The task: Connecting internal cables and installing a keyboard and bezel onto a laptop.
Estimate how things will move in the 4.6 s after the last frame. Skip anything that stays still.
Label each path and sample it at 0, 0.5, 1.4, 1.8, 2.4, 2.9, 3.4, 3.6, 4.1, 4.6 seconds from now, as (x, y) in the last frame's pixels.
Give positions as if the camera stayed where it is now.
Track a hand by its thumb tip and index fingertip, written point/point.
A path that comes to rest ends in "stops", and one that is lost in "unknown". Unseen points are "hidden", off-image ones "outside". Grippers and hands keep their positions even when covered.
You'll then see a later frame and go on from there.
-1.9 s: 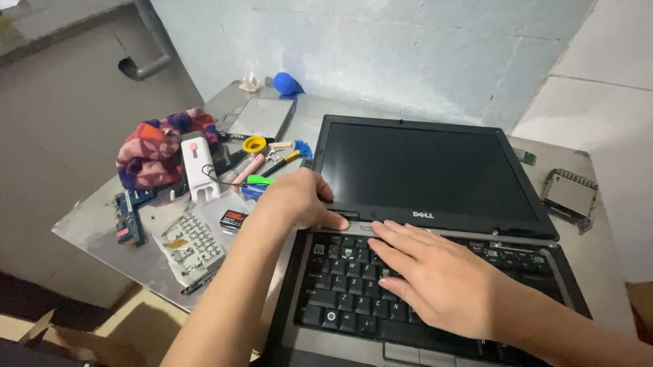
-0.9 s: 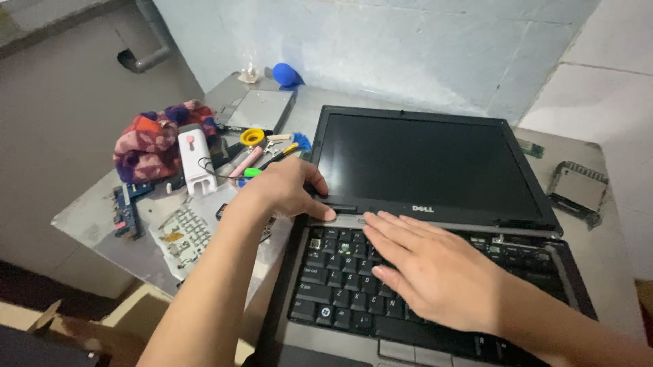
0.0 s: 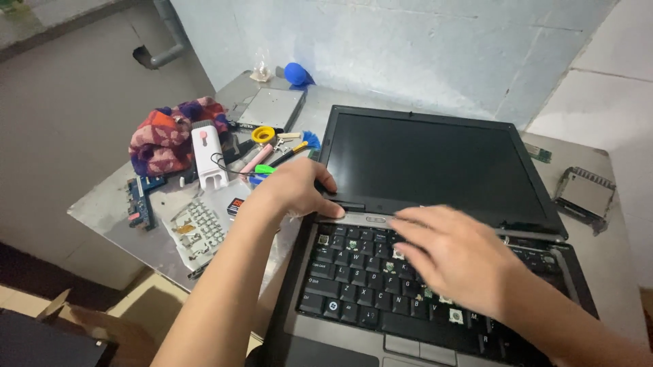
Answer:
left hand: (340, 217)/(333, 195) (341, 216)/(333, 196) (344, 226)/(331, 202) (345, 222)/(335, 198) (335, 214)/(335, 194) (331, 205)/(318, 154) (330, 208)/(312, 188) (334, 206)/(309, 183) (328, 210)/(322, 191) (325, 211)/(308, 172)
right hand: (399, 252)/(389, 226) (420, 238)/(432, 221) (383, 231)/(404, 219) (381, 232)/(403, 210) (354, 210)/(349, 203) (360, 209)/(355, 208) (436, 184)/(457, 190) (525, 205)/(573, 237) (537, 224)/(530, 216) (545, 232)/(544, 202)

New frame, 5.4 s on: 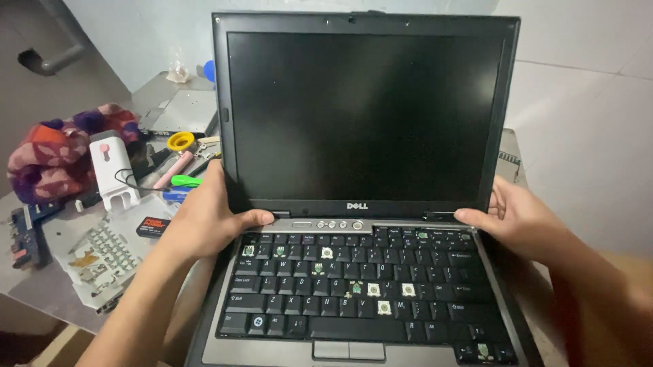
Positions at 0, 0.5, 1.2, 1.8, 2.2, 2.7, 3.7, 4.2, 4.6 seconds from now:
left hand: (271, 217)/(234, 177) (270, 218)/(234, 181) (264, 216)/(248, 168) (265, 216)/(250, 168) (266, 216)/(251, 167) (266, 217)/(256, 174) (270, 218)/(259, 176) (271, 227)/(237, 170) (286, 237)/(307, 238)
right hand: (459, 215)/(495, 213) (471, 226)/(460, 188) (480, 226)/(474, 216) (460, 218)/(459, 227) (465, 216)/(447, 217) (467, 231)/(446, 206) (460, 231)/(457, 221) (343, 290)/(336, 235) (349, 283)/(334, 235)

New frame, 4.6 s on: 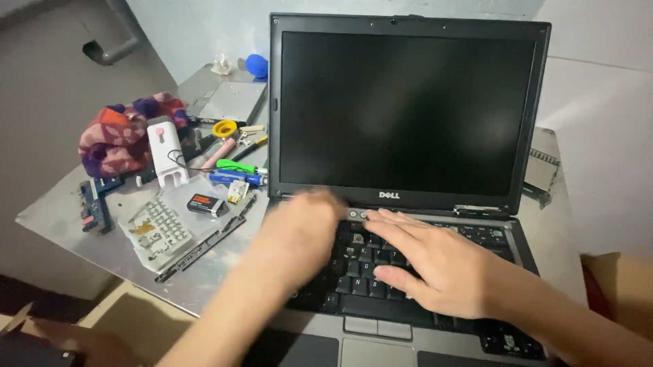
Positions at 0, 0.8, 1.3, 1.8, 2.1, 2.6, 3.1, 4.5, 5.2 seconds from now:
left hand: (321, 223)/(339, 226) (307, 219)/(315, 223) (288, 208)/(314, 193) (297, 219)/(301, 224) (301, 210)/(317, 206) (313, 223)/(316, 229) (355, 225)/(352, 231) (474, 230)/(471, 231) (482, 217)/(464, 225)
right hand: (380, 270)/(366, 224) (381, 255)/(375, 216) (347, 271)/(355, 244) (331, 258)/(344, 235) (338, 254)/(349, 232) (432, 274)/(429, 238) (487, 264)/(467, 231) (518, 261)/(518, 247) (501, 206)/(495, 204)

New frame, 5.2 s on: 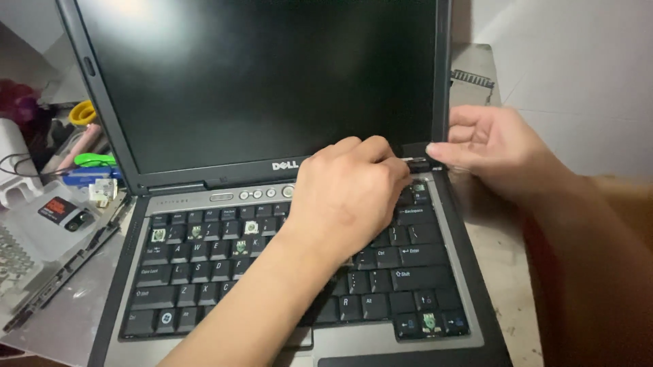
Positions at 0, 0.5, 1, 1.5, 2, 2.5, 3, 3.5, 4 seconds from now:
left hand: (406, 169)/(388, 182) (398, 166)/(392, 168) (400, 168)/(395, 162) (392, 169)/(386, 171) (404, 177)/(385, 166) (407, 169)/(403, 157) (426, 175)/(399, 161) (364, 184)/(388, 166) (418, 151)/(402, 185)
right hand: (430, 150)/(425, 148) (433, 153)/(431, 145) (430, 148)/(455, 152) (432, 149)/(457, 154) (435, 180)/(455, 159) (447, 174)/(439, 153) (450, 159)/(433, 145) (444, 158)/(426, 143) (432, 178)/(419, 139)

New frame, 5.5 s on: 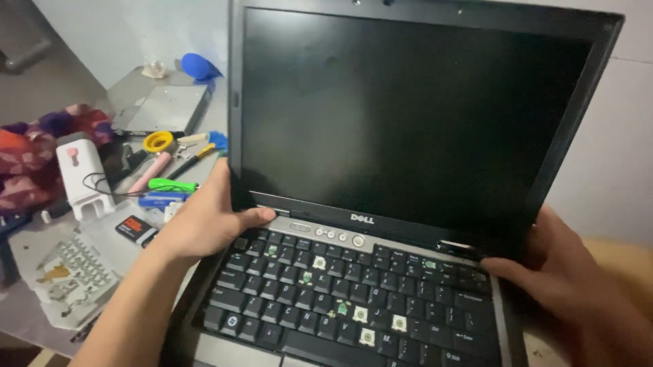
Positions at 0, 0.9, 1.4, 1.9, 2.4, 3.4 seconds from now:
left hand: (273, 212)/(259, 164) (251, 172)/(226, 199) (251, 172)/(221, 164) (483, 284)/(462, 257) (478, 250)/(454, 248) (475, 243)/(459, 246)
right hand: (490, 265)/(500, 209) (505, 220)/(486, 232) (487, 198)/(503, 229) (498, 193)/(493, 221) (507, 196)/(520, 227) (507, 199)/(482, 197)

